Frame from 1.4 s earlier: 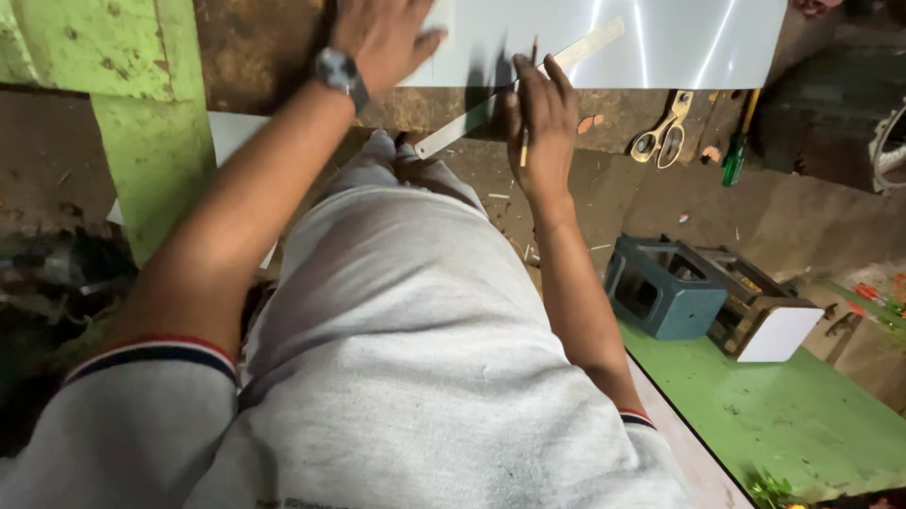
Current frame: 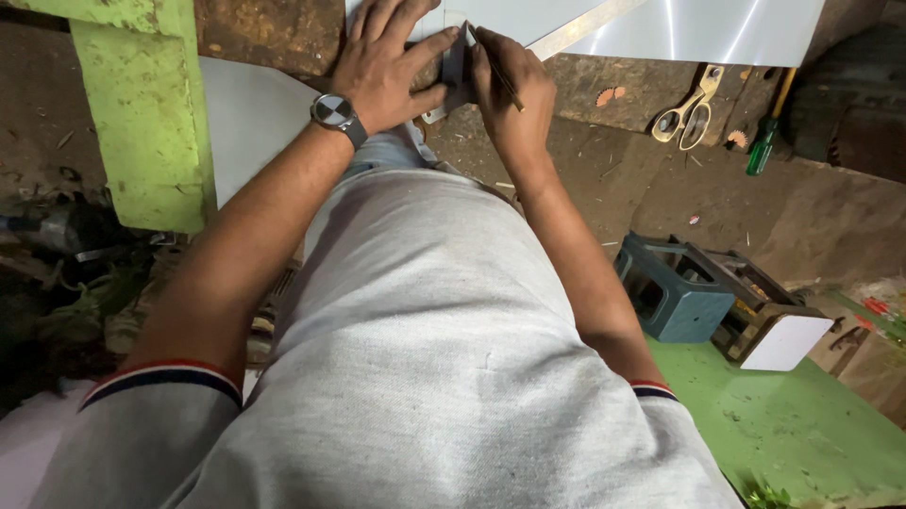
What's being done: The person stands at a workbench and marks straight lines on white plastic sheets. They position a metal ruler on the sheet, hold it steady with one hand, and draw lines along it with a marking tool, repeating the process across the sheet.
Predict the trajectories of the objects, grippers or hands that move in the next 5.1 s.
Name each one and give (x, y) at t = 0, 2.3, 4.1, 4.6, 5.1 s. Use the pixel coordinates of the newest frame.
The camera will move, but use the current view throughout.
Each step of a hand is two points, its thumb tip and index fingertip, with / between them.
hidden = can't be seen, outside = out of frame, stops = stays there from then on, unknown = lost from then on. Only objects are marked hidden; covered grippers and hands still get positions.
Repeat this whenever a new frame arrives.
metal ruler: (541, 48) outside hidden outside outside
wooden pencil: (495, 68) (504, 54) (508, 9) (529, 45) (551, 82)
right hand: (479, 53)/(484, 36) (446, 78)/(502, 27) outside unknown

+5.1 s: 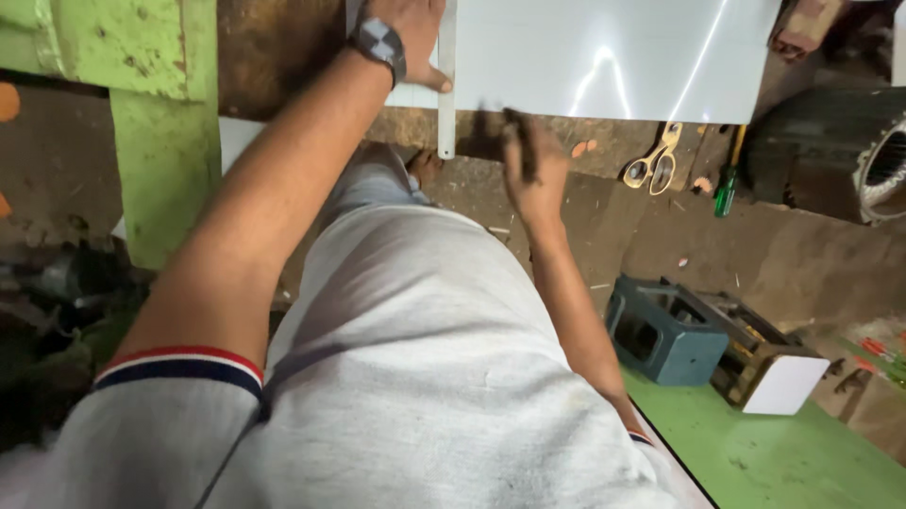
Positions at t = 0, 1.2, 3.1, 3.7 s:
metal ruler: (447, 49) (504, 73) stops
wooden pencil: (525, 144) (567, 96) (502, 17) (535, 154)
small white plastic template strip: hidden outside outside (447, 117)
left hand: (450, 87)/(435, 7) outside outside (441, 134)/(448, 86)
right hand: (505, 133)/(508, 105) (556, 65)/(555, 50) outside (507, 128)/(510, 110)

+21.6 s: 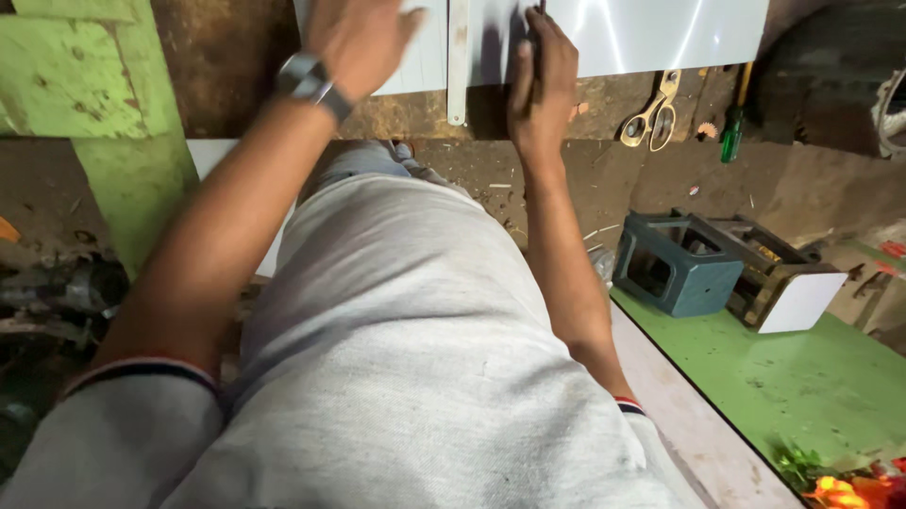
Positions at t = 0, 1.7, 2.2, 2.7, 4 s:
wooden pencil: (535, 59) (520, 22) (525, 45) (531, 68) (469, 106)
right hand: (527, 53)/(534, 26) (509, 3)/outside unknown

